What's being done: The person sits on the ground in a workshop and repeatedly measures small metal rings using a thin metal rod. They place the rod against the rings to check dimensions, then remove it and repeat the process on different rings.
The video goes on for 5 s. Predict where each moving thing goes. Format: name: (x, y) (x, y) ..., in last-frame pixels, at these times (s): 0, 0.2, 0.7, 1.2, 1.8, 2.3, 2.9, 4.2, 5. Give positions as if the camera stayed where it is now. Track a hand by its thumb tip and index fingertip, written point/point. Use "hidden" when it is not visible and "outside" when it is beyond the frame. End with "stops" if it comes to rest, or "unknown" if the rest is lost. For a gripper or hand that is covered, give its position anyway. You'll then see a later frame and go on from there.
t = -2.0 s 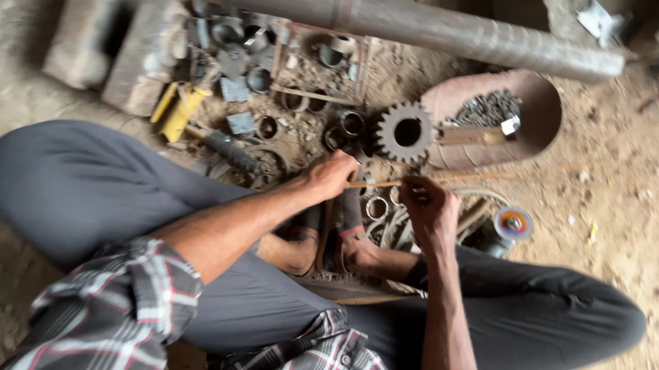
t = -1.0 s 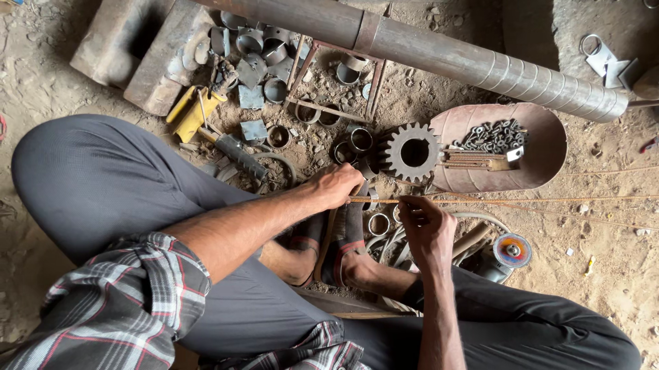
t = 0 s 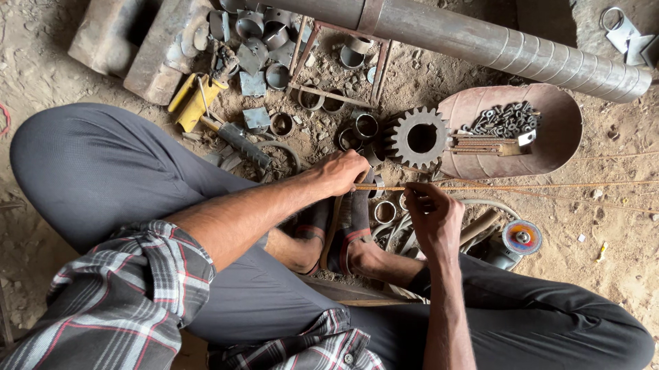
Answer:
bunch of long thin rusty metal rods: (499, 187) (499, 188) (502, 188) (501, 183) (520, 187) (490, 188) (502, 190) (504, 189) (498, 186)
left hand: (354, 187)/(357, 174) (354, 186)/(361, 172) (355, 188)/(359, 175) (355, 184)/(355, 175) (348, 181)/(352, 172) (356, 185)/(362, 173) (356, 190)/(364, 183) (341, 187)/(350, 178) (338, 186)/(348, 178)
right hand: (410, 191)/(408, 185) (410, 191)/(408, 186) (419, 187)/(418, 182) (427, 183)/(428, 175) (427, 186)/(429, 175) (428, 202)/(430, 185) (430, 189)/(431, 183) (419, 191)/(420, 182) (414, 192)/(414, 184)

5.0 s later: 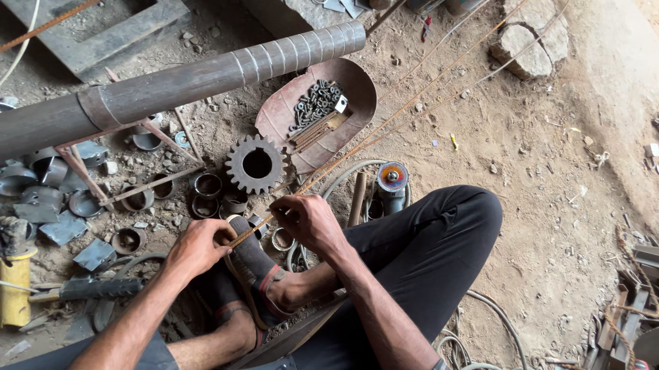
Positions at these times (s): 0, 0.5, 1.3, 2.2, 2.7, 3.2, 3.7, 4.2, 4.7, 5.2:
left hand: (230, 251)/(233, 238) (230, 252)/(232, 240) (233, 250)/(237, 240) (231, 245)/(231, 236) (251, 242)/(250, 225) (244, 241)/(241, 227) stops

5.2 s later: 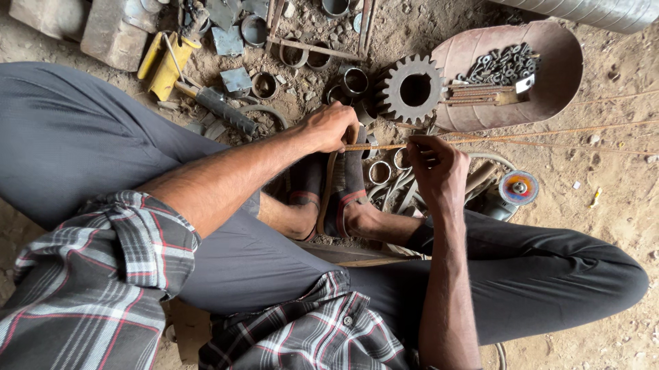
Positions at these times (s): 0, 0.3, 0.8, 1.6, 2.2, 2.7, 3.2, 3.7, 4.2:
small white chalk piece: hidden hidden hidden hidden (283, 185) (368, 208) (465, 234) (440, 224) (436, 248)
right hand: (411, 145)/(411, 137) (411, 144)/(410, 138) (408, 145)/(407, 137) (398, 146)/(396, 140) (286, 181)/(287, 182) (316, 184)/(315, 183) (457, 233)/(446, 235) (435, 223)/(429, 227) (433, 247)/(427, 248)

